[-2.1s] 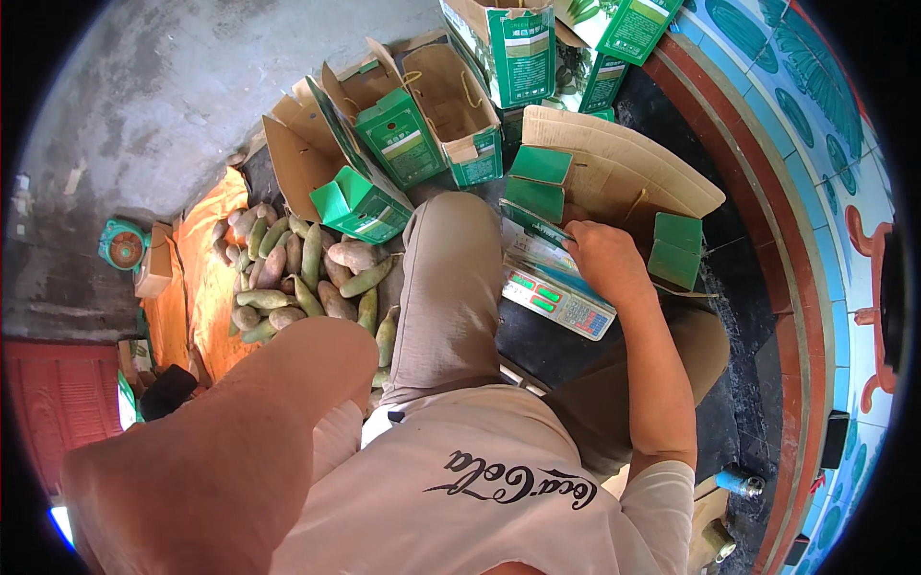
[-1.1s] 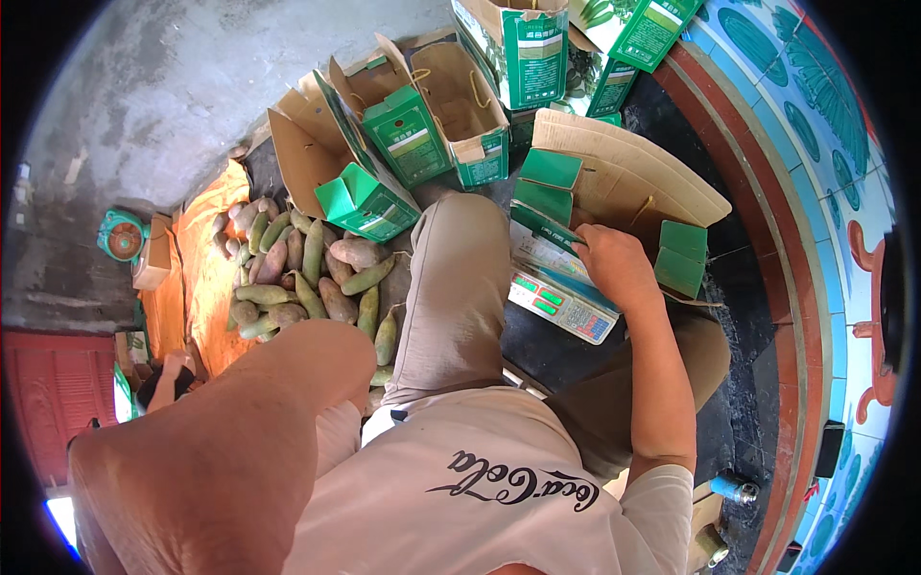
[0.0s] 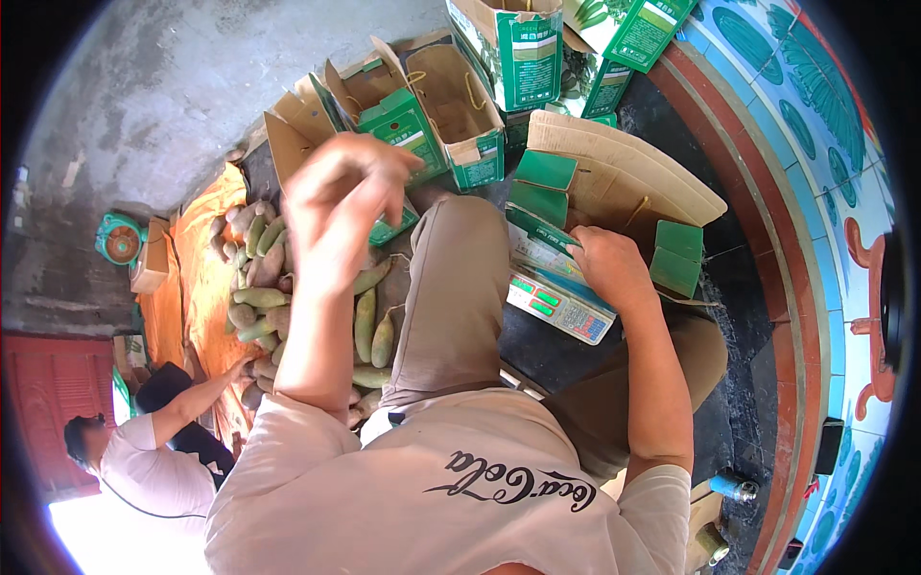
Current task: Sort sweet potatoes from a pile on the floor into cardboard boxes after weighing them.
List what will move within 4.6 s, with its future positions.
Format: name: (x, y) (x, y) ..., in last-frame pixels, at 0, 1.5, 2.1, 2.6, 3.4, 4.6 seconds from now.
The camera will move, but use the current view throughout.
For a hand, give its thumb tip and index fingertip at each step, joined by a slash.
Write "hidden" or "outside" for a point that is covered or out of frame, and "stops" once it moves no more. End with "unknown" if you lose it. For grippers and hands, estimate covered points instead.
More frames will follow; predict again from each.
yellow-green sweet potato with long root: (381, 341) (381, 341) (401, 323) (418, 325) (389, 326) (593, 203)
left hand: (366, 204)/(380, 197) (387, 350)/(382, 331) (406, 340)/(397, 318) (418, 339)/(415, 330) (381, 314)/(384, 316) (593, 175)/(600, 185)

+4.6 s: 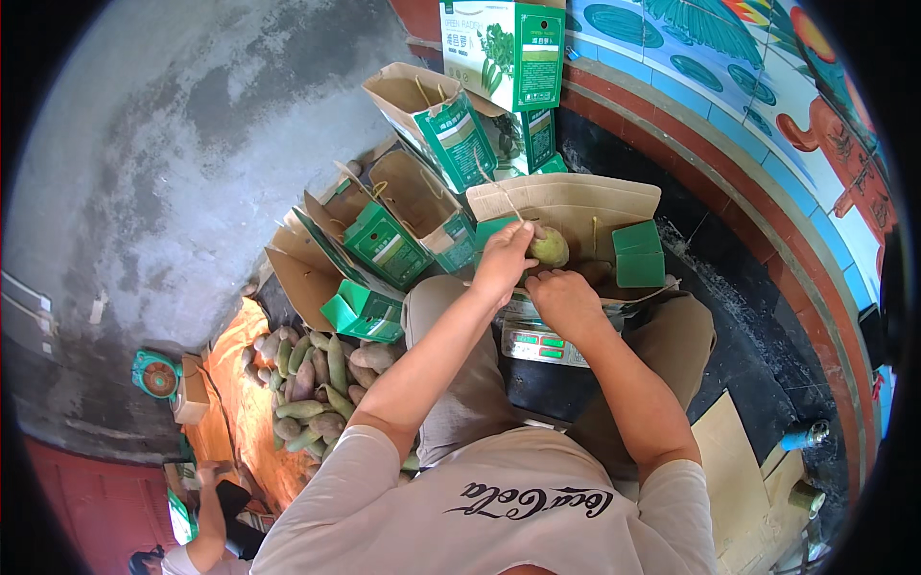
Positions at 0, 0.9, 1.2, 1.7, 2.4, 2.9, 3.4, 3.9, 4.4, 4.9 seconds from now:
green oblong sweet potato: (410, 461) (410, 461) (410, 461) (410, 461) (410, 461) (410, 461) (410, 461) (407, 458) (411, 459) (412, 436)
left hand: (530, 223)/(543, 229) (411, 270)/(420, 261) (386, 367)/(385, 365) (432, 479)/(429, 474) (450, 483)/(449, 474) (449, 483)/(448, 473) (441, 466)/(441, 442) (458, 470)/(465, 454) (459, 462)/(461, 451) (435, 446)/(428, 431)

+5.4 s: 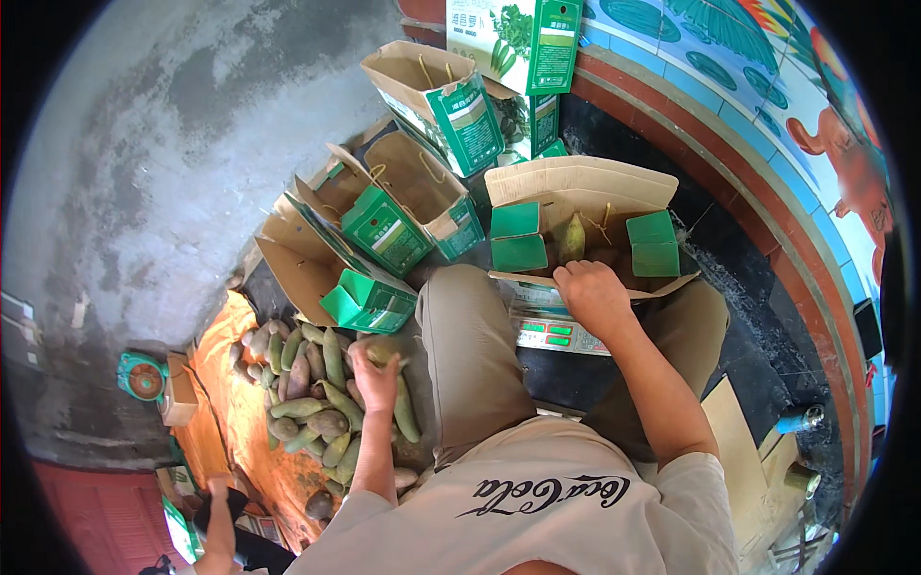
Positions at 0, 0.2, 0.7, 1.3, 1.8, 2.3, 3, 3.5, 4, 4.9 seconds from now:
green oblong sweet potato: (381, 354) (367, 287) (547, 228) (605, 289) stops
left hand: (399, 358)/(371, 342) (368, 306)/(330, 290) (538, 237)/(519, 197) (531, 236)/(533, 228) (391, 339)/(388, 334) (417, 469)/(408, 463) (424, 477)/(408, 469) (431, 487)/(424, 473) (424, 479)/(423, 473) (418, 483)/(419, 475)
right hand: (572, 287)/(571, 284) (568, 291)/(565, 287) (557, 297)/(555, 290) (554, 299)/(553, 295) (563, 297)/(561, 290) (573, 291)/(573, 289) (574, 284)/(577, 285) (571, 285)/(577, 282) stops

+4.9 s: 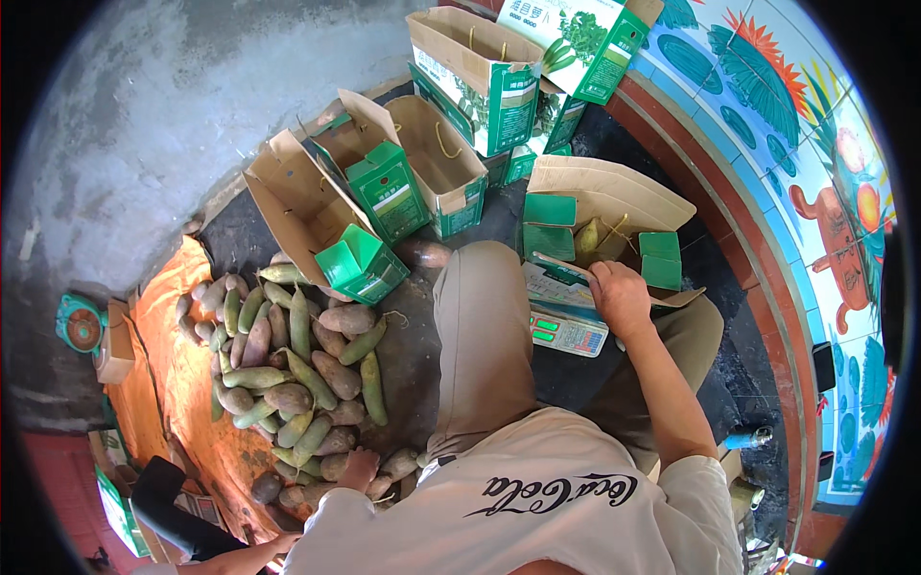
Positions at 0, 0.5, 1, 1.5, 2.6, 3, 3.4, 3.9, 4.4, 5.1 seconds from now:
large brown sweet potato: (343, 466) (347, 465) (376, 430) (398, 419) (362, 271) (587, 225) (595, 254) (611, 263) stops
left hand: (376, 468)/(377, 459) (356, 469)/(366, 459) (378, 436)/(376, 414) (397, 425)/(380, 403) (335, 308)/(298, 293) (557, 218)/(538, 188) (590, 236)/(575, 207) (594, 250)/(587, 236) (511, 217)/(510, 205) (523, 219)/(515, 214)

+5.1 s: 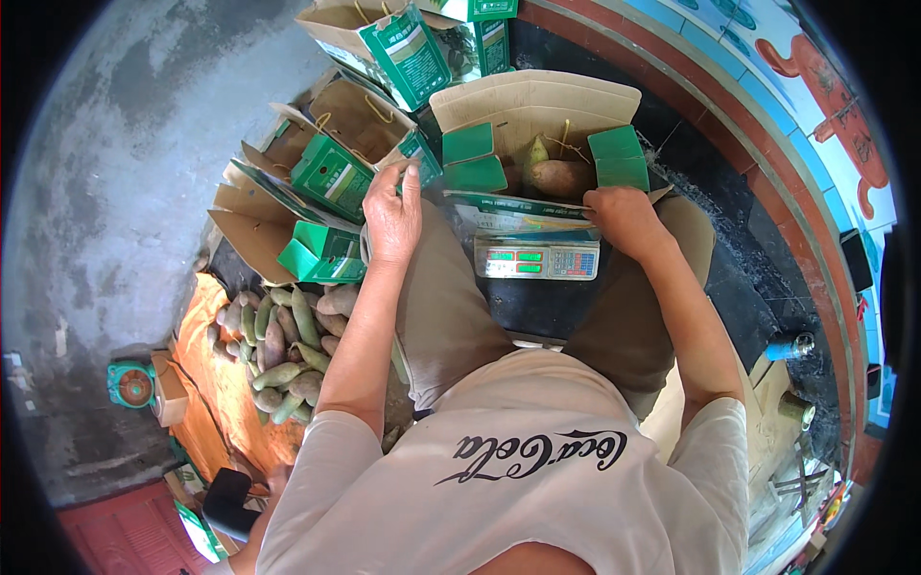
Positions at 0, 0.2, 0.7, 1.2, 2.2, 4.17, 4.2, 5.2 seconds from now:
yellow-green sweet potato with long root: (538, 151) (538, 151) (538, 151) (538, 151) (525, 160) (558, 202) (558, 201) (555, 186)
right hand: (589, 221)/(600, 212) (582, 214)/(593, 214) (558, 155)/(560, 144) (564, 160)/(574, 152) (530, 126)/(527, 134) (599, 162)/(597, 163) (600, 159)/(598, 160) (622, 118)/(628, 121)

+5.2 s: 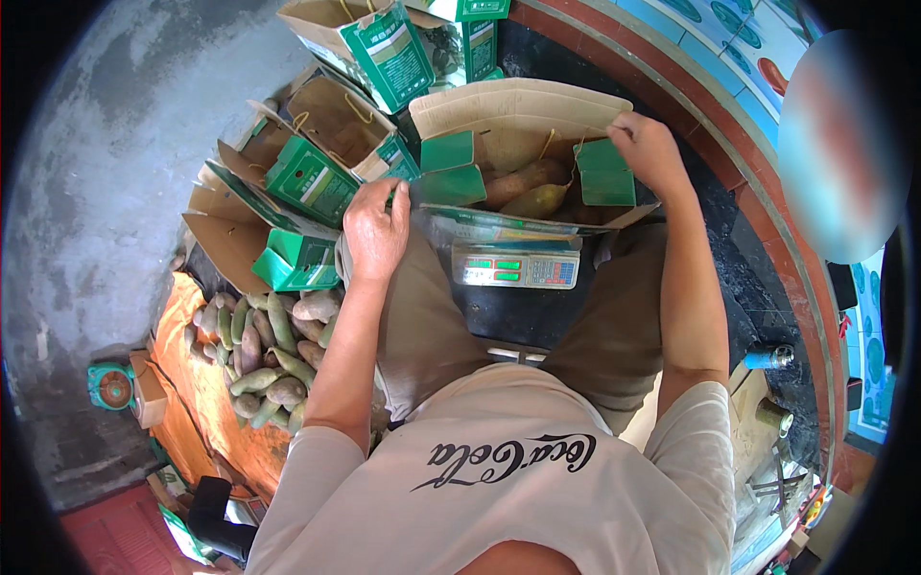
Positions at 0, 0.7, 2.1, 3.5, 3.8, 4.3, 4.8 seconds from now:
right hand: (614, 132)/(620, 134) (645, 144)/(647, 150) (621, 149)/(627, 152) (614, 151)/(621, 154) (615, 147)/(621, 150) (586, 160)/(587, 155) (597, 185)/(591, 178)

